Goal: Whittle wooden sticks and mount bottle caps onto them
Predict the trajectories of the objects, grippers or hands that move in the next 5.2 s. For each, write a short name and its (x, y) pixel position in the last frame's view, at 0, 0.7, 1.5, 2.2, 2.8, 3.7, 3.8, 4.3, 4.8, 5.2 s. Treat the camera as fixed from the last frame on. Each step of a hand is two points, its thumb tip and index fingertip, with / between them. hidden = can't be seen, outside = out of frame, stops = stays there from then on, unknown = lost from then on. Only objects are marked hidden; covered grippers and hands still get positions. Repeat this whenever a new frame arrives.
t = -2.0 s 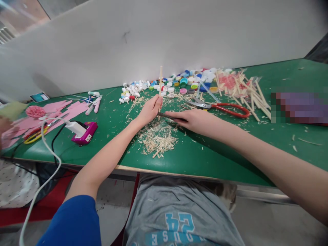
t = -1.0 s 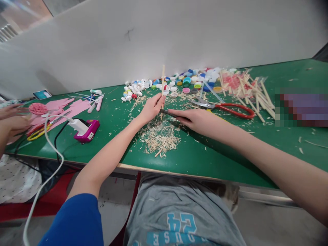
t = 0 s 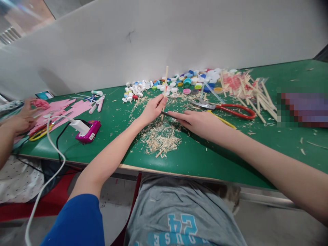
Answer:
right hand: (179, 120)/(170, 113) (177, 124)/(169, 118) (180, 120)/(171, 111) (181, 119)/(170, 111) (180, 119)/(170, 111) (177, 125)/(168, 120) (177, 126)/(169, 120) (178, 119)/(169, 110) stops

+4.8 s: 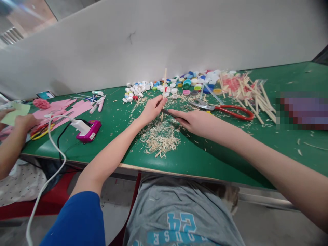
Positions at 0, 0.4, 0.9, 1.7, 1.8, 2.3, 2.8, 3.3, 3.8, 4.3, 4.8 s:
dark utility knife: (175, 117) (176, 117) (175, 123) (175, 116) (176, 116) (176, 117) (177, 124) (177, 116) (176, 116) (176, 121) (176, 125)
right hand: (178, 118)/(170, 110) (179, 119)/(170, 111) (177, 126)/(170, 120) (177, 118)/(169, 110) (178, 118)/(169, 110) (178, 119)/(170, 111) (178, 124)/(170, 118) (179, 120)/(171, 112) (178, 120)/(170, 111) (178, 124)/(169, 116) (177, 126)/(169, 119)

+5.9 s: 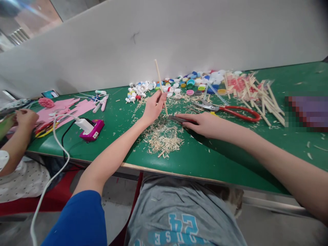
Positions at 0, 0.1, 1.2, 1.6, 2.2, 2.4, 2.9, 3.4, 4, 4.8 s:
long wooden stick: (161, 87) (163, 88) (168, 94) (168, 94) (165, 91) (166, 91) (159, 90) (157, 89) (163, 90) (164, 91)
dark utility knife: (182, 120) (183, 120) (195, 111) (217, 91) (189, 121) (186, 122) (189, 117) (189, 118) (190, 118) (201, 112)
left hand: (167, 93)/(163, 102) (168, 95)/(165, 103) (173, 100)/(167, 107) (172, 100)/(167, 107) (170, 97)/(167, 104) (171, 97)/(168, 105) (163, 91)/(164, 100) (162, 90)/(162, 100) (168, 94)/(167, 103) (169, 95)/(167, 104)
right hand: (183, 123)/(176, 117) (183, 123)/(176, 117) (196, 116)/(188, 107) (217, 96)/(214, 85) (190, 124)/(182, 117) (188, 125)/(180, 118) (192, 119)/(184, 112) (193, 121)/(184, 113) (193, 121)/(184, 114) (200, 115)/(196, 108)

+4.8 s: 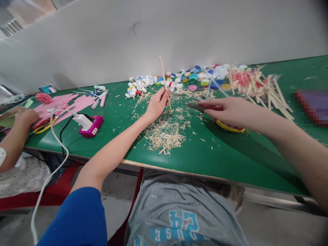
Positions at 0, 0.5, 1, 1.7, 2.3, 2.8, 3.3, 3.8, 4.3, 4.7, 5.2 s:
long wooden stick: (166, 85) (168, 87) (170, 90) (172, 89) (173, 89) (176, 87) (173, 89) stops
dark utility knife: (204, 107) (190, 119) (187, 117) (188, 116) (187, 118) (185, 123) (185, 115) (185, 120) (184, 118) stops
left hand: (171, 89)/(168, 99) (173, 91)/(170, 101) (177, 94)/(170, 104) (178, 94)/(172, 104) (177, 94)/(172, 104) (180, 95)/(174, 104) (177, 93)/(173, 104) stops
right hand: (203, 111)/(199, 104) (193, 121)/(186, 115) (192, 121)/(180, 113) (193, 121)/(180, 112) (191, 122)/(179, 113) (191, 125)/(179, 118) (196, 119)/(180, 111) (188, 121)/(178, 113) (190, 121)/(176, 112) (187, 121)/(175, 111) (187, 119)/(176, 110)

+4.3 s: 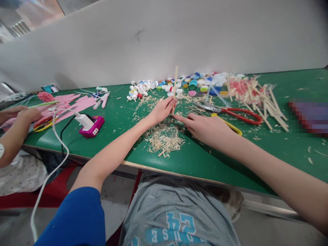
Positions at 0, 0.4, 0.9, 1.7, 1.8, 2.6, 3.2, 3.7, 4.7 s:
right hand: (189, 125)/(176, 116) (187, 125)/(175, 115) (187, 122)/(176, 113) (185, 122)/(174, 113) (184, 125)/(174, 118) (192, 121)/(175, 113) (197, 120)/(175, 112) (191, 125)/(175, 119) (196, 120)/(176, 112)

